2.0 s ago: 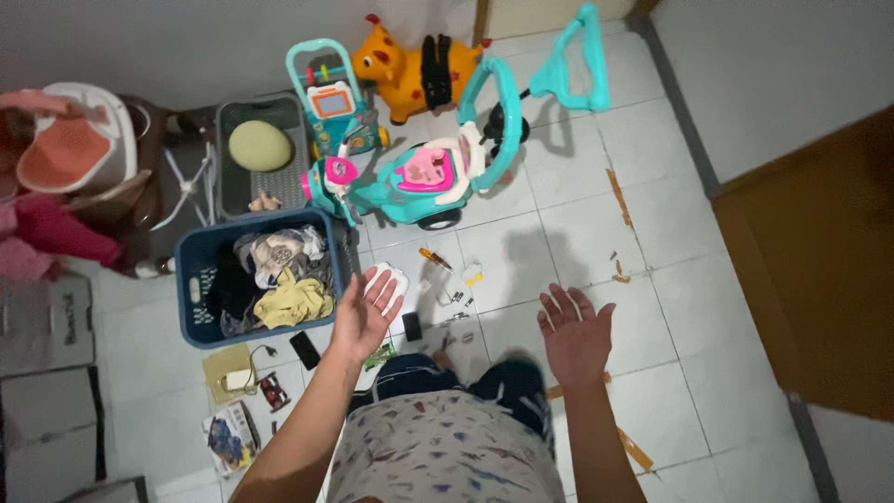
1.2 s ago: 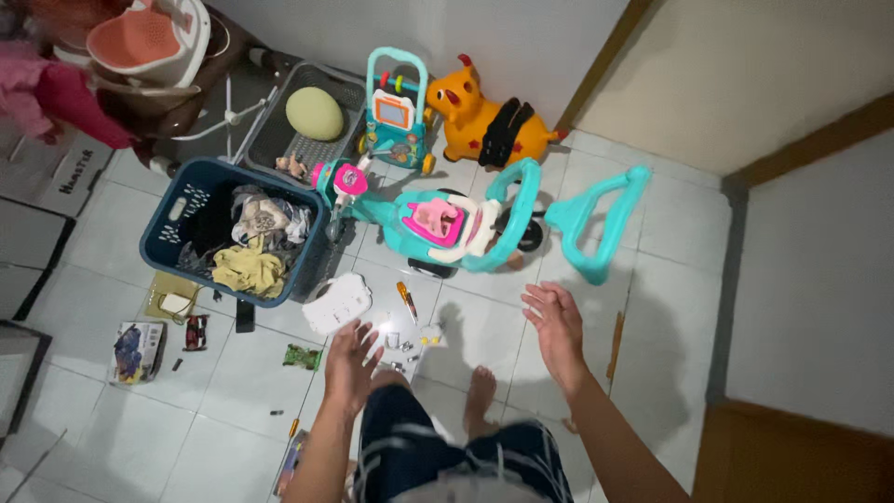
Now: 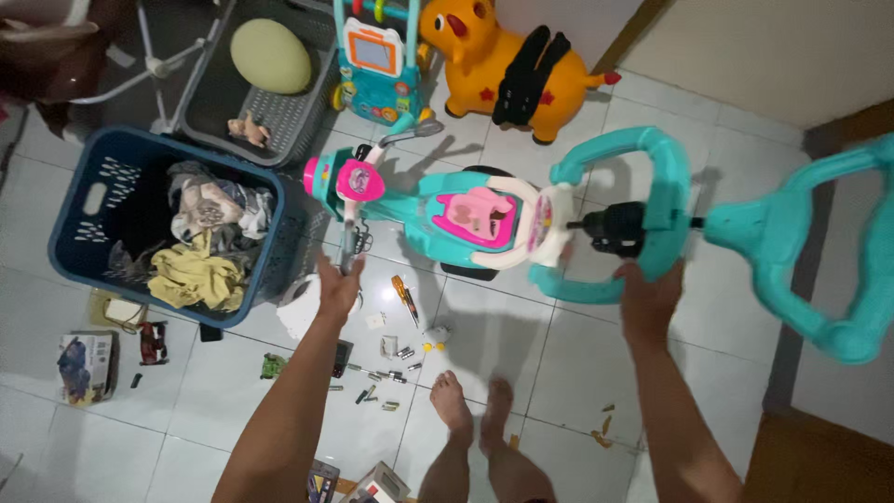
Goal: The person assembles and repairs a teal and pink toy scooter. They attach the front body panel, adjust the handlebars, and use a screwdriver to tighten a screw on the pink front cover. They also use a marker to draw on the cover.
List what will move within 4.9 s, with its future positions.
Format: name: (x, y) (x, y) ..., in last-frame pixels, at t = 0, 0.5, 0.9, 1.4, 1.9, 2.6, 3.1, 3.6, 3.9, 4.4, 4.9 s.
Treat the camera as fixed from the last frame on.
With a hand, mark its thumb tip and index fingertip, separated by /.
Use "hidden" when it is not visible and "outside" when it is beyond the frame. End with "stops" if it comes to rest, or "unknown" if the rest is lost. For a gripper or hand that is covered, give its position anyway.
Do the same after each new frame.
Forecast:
teal and pink toy scooter tricycle: (430, 212) (507, 241) (533, 258) (541, 248) (541, 248) (541, 248) (541, 248) (541, 248) (540, 249) (548, 239) (552, 243)
pink cloth: (478, 211) (478, 211) (478, 211) (478, 211) (618, 275) (676, 346) (681, 310) stops
left hand: (362, 259)/(322, 248) (489, 296)/(458, 277) (521, 312)/(489, 297) (508, 368)/(490, 354) (537, 386)/(531, 366) (569, 472)/(571, 439) (567, 441)/(551, 401) (529, 370)/(502, 343) (528, 343)/(505, 317) (531, 340)/(526, 319) (537, 345)/(529, 321)
right hand: (628, 267)/(644, 257) (788, 322)/(806, 313) (822, 359)/(845, 350) (725, 393)/(753, 387) (622, 294)/(643, 260) (692, 363)/(697, 367) (636, 354)/(635, 339) (607, 373)/(609, 360) (576, 336)/(578, 315) (609, 359)/(611, 347) (620, 354)/(634, 344)

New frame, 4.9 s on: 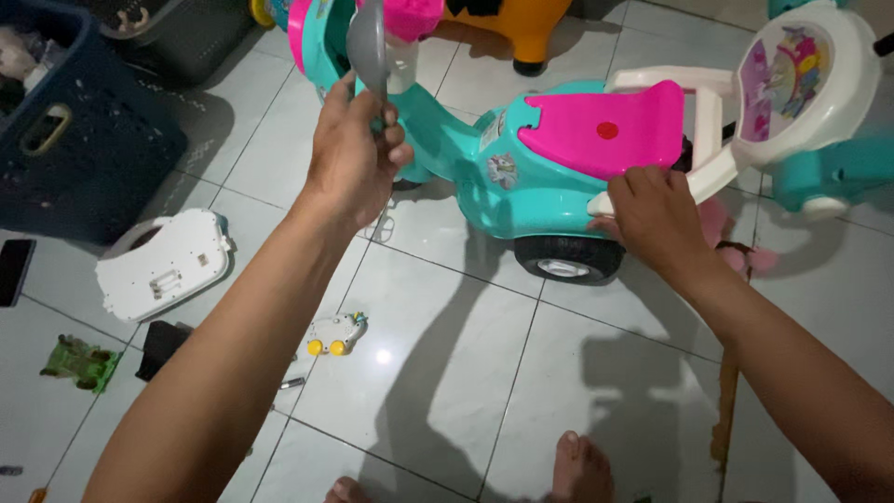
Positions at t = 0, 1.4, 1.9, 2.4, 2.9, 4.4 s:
teal and pink toy scooter tricycle: (506, 161) (581, 124) (597, 118) (574, 124) (550, 136) (548, 183)
left hand: (374, 90)/(374, 68) (376, 134)/(351, 94) (379, 175)/(351, 146) (433, 155)/(436, 158) (430, 140)/(471, 129) (441, 175)/(435, 168)
right hand: (595, 230)/(617, 194) (612, 189)/(636, 162) (622, 176)/(639, 155) (602, 181)/(632, 151) (588, 191)/(615, 162) (637, 196)/(657, 158)

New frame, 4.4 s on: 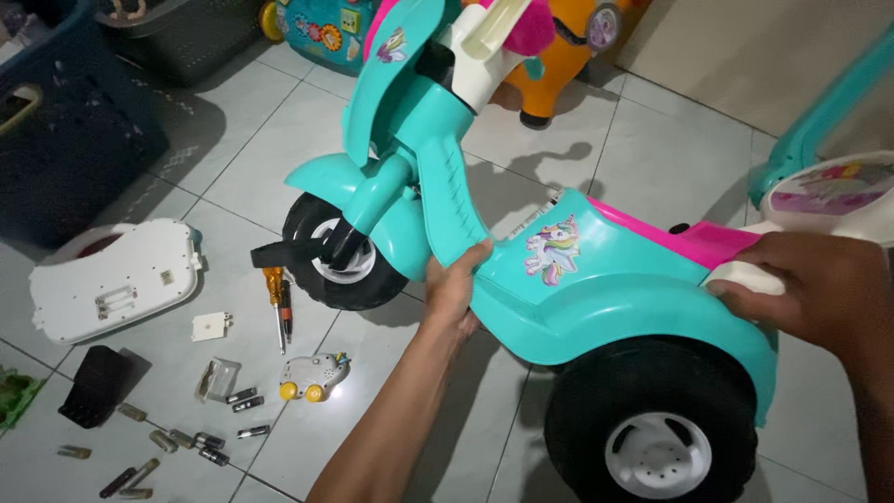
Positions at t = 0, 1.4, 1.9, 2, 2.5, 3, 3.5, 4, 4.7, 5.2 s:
teal and pink toy scooter tricycle: (559, 249) (561, 231) (558, 241) (555, 242) (560, 243) (561, 249) (579, 254) (554, 264) (513, 207) (602, 162)
left hand: (488, 243)/(475, 231) (496, 230)/(488, 213) (496, 236)/(488, 221) (495, 239)/(487, 224) (500, 238)/(493, 226) (505, 246)/(502, 239) (507, 262)/(508, 263) (410, 250)/(383, 200) (417, 282)/(405, 250) (414, 266)/(416, 263)
right hand: (710, 299)/(732, 260) (691, 300)/(741, 261) (695, 301)/(736, 263) (694, 308)/(727, 260) (693, 326)/(729, 279) (690, 339)/(726, 294) (694, 355)/(737, 332) (697, 352)/(723, 320) (481, 280)/(487, 241) (523, 220)/(529, 184)

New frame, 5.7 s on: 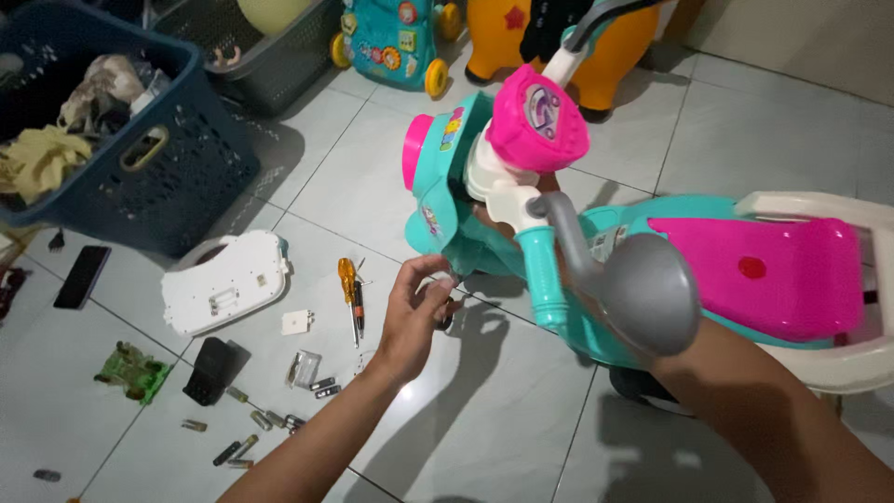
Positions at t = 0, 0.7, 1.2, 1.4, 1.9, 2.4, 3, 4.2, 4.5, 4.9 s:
teal and pink toy scooter tricycle: (603, 231) (573, 262) (583, 257) (582, 267) (580, 296) (623, 249) (628, 255) (578, 312) (578, 312) (653, 248)
left hand: (447, 282)/(443, 263) (443, 246)/(425, 204) (441, 245)/(421, 202) (443, 246)/(422, 202) (489, 322)/(486, 299) (513, 382)/(515, 362) (487, 354)/(489, 338) (472, 341)/(474, 331) (469, 341)/(470, 329) (469, 320)/(500, 288)
right hand: (539, 259)/(543, 221) (500, 240)/(504, 204) (504, 238)/(506, 201) (500, 231)/(503, 195) (497, 205)/(503, 172) (522, 222)/(542, 177) (524, 256)/(529, 221) (569, 178)/(553, 167) (564, 187)/(556, 173) (548, 215)/(539, 192)

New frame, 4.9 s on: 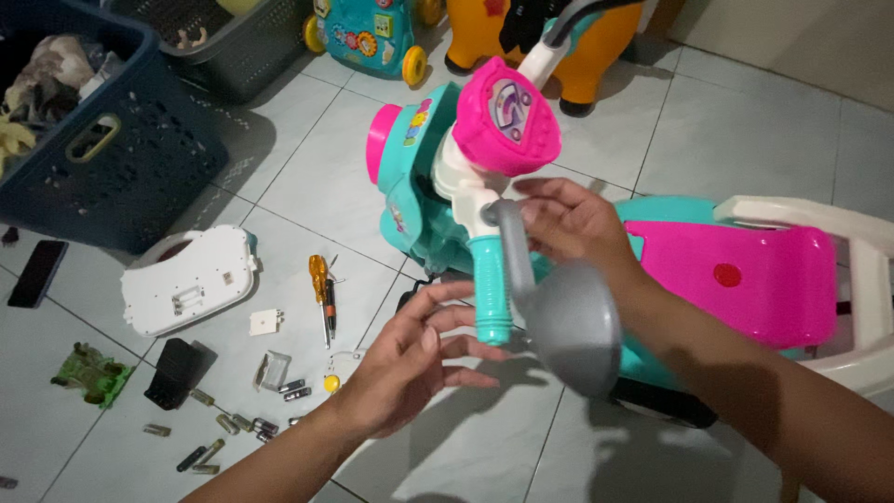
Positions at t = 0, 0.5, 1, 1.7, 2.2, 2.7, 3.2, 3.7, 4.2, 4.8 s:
teal and pink toy scooter tricycle: (631, 251) (604, 217) (594, 221) (564, 283) stops
large orange-handled screwdriver: (320, 288) (320, 288) (320, 288) (320, 288) (320, 288) (320, 288) (320, 288) (320, 288) (335, 294) (313, 325)
left hand: (437, 327)/(473, 292) (471, 323)/(489, 280) (472, 336)/(483, 304) (446, 331)/(446, 280) (431, 352)/(448, 303) (426, 363)/(440, 322) (429, 426)/(439, 396) (383, 411)/(386, 414) (341, 341)/(329, 338) (309, 393)/(309, 395)
right hand: (525, 214)/(518, 190) (564, 273)/(546, 260) (569, 270)/(556, 261) (578, 206)/(592, 147) (530, 170)/(563, 105) (527, 167)/(553, 100) (521, 233)/(534, 199) (484, 350)/(492, 345) (457, 396)/(464, 390) (418, 452)/(400, 407)

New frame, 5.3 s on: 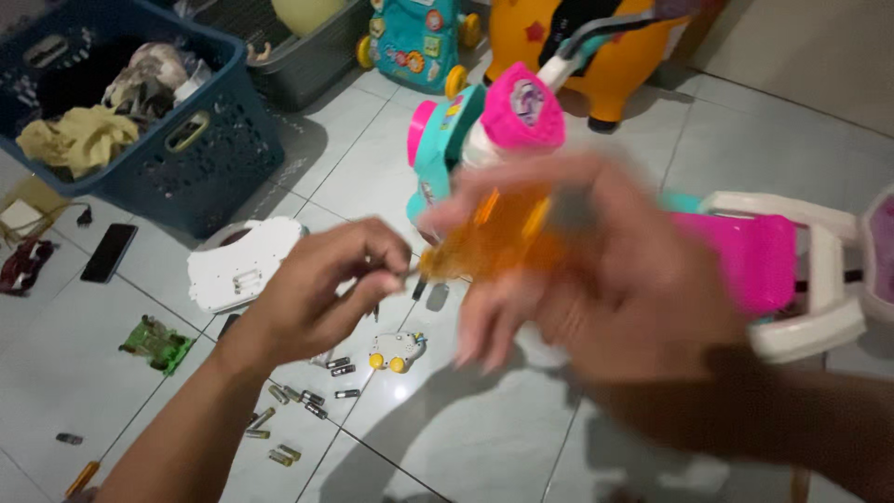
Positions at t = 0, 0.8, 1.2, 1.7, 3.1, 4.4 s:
teal and pink toy scooter tricycle: (482, 140) (641, 195) (642, 162) (633, 144) (622, 150) (630, 148)
large orange-handled screwdriver: (489, 240) outside (682, 29) (665, 36) (646, 32) (648, 38)
left hand: (400, 282)/(399, 273) (527, 134)/(501, 91) (528, 123)/(500, 83) (527, 122)/(504, 88) stops
right hand: (515, 289)/(496, 171) outside (723, 16)/outside (694, 29)/outside (686, 24)/outside (730, 4)/outside

